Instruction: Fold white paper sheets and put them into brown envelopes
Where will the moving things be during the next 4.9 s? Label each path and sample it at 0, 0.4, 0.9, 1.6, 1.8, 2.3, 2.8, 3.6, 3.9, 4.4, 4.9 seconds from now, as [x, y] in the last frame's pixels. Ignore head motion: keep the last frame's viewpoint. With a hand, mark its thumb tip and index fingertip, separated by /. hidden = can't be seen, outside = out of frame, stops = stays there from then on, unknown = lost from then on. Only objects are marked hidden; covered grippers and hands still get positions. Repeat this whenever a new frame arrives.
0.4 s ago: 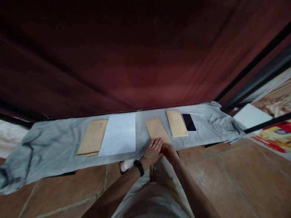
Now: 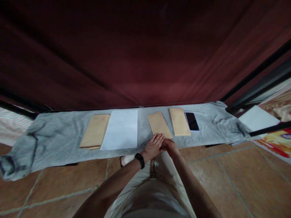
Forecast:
left hand: [163, 150]/[165, 138] [164, 153]/[165, 140] [164, 154]/[165, 140] [158, 158]/[160, 143] [160, 155]/[160, 143] [158, 124]/[157, 117] [159, 122]/[161, 117] [164, 130]/[167, 125] [166, 138]/[169, 131] [165, 152]/[166, 141] [160, 149]/[162, 140]
right hand: [163, 139]/[163, 140] [167, 143]/[166, 143] [165, 147]/[164, 138] [164, 148]/[164, 139] [164, 148]/[165, 139] [163, 147]/[164, 138] [163, 147]/[164, 138] [163, 147]/[164, 137] [163, 147]/[165, 138] [169, 144]/[169, 134] [171, 136]/[170, 136]

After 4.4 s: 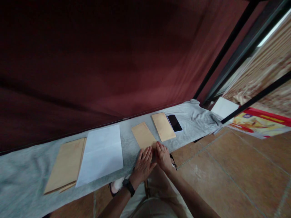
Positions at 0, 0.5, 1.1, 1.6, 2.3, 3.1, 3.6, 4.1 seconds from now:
brown envelope: [145, 137] [145, 136] [162, 127] stops
left hand: [155, 164]/[154, 151] [149, 162]/[149, 152] [149, 161]/[152, 151] [149, 163]/[153, 152] [149, 165]/[153, 153] [147, 167]/[153, 156] [145, 168]/[151, 157] [123, 164]/[116, 155]
right hand: [158, 152]/[156, 143] [158, 144]/[157, 144] [173, 132]/[174, 134] [174, 134]/[175, 135] [168, 143]/[168, 143] [166, 143]/[163, 142] [162, 145]/[157, 142] [156, 152]/[150, 149]

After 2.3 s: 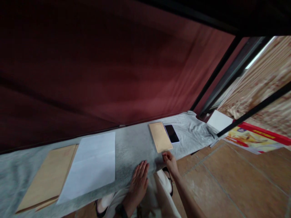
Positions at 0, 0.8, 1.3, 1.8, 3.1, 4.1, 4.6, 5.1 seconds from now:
white paper sheet: [91, 164] [91, 164] [91, 164] [91, 163] [119, 165] [135, 152] stops
left hand: [143, 179]/[149, 165] [141, 181]/[148, 169] [138, 182]/[146, 170] [116, 177]/[109, 167] [133, 186]/[137, 182] [44, 196]/[20, 200] [44, 197]/[21, 200] [67, 186]/[63, 177]
right hand: [165, 155]/[165, 155] [162, 155]/[159, 154] [158, 156]/[153, 154] [152, 165]/[146, 161] [138, 164]/[138, 160] [149, 153]/[149, 150] stops

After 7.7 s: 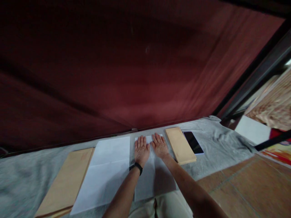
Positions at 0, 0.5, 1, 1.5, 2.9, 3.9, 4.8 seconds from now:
left hand: [148, 145]/[145, 138] [148, 144]/[144, 138] [154, 179]/[157, 167] [154, 192]/[160, 179] [153, 186]/[151, 169] [138, 189]/[142, 187] [135, 167]/[135, 165]
right hand: [152, 143]/[153, 136] [154, 160]/[154, 151] [165, 176]/[165, 164] [163, 173]/[163, 162] [175, 197]/[169, 181] [178, 184]/[174, 183] [170, 164]/[168, 160]

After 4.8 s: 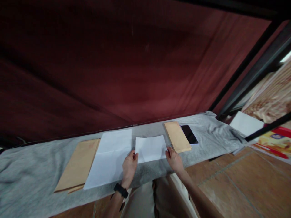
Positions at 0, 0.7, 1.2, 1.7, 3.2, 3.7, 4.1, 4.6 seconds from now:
left hand: [136, 154]/[136, 153] [137, 154]/[135, 147] [140, 153]/[139, 146] [149, 152]/[148, 143] [149, 146]/[145, 139] [147, 157]/[145, 148] stops
right hand: [167, 152]/[166, 149] [155, 153]/[154, 145] [151, 155]/[151, 146] [155, 153]/[154, 145] [157, 148]/[158, 139] [157, 147]/[158, 139] [151, 151]/[150, 143] [157, 153]/[159, 144]

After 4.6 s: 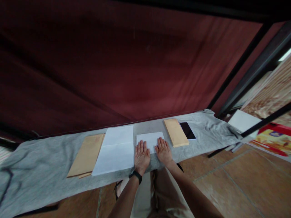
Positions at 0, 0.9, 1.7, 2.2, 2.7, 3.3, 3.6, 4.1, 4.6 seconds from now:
left hand: [147, 151]/[145, 142] [141, 148]/[138, 141] [149, 152]/[142, 144] [141, 151]/[137, 142] [156, 147]/[154, 141] [147, 148]/[144, 141] [147, 149]/[145, 141] [147, 149]/[146, 141] [157, 149]/[157, 141]
right hand: [157, 147]/[158, 139] [162, 152]/[165, 143] [161, 151]/[160, 151] [158, 146]/[156, 142] [154, 151]/[153, 141] [159, 148]/[162, 139] [153, 146]/[153, 139] [156, 144]/[157, 136] [161, 149]/[161, 141]

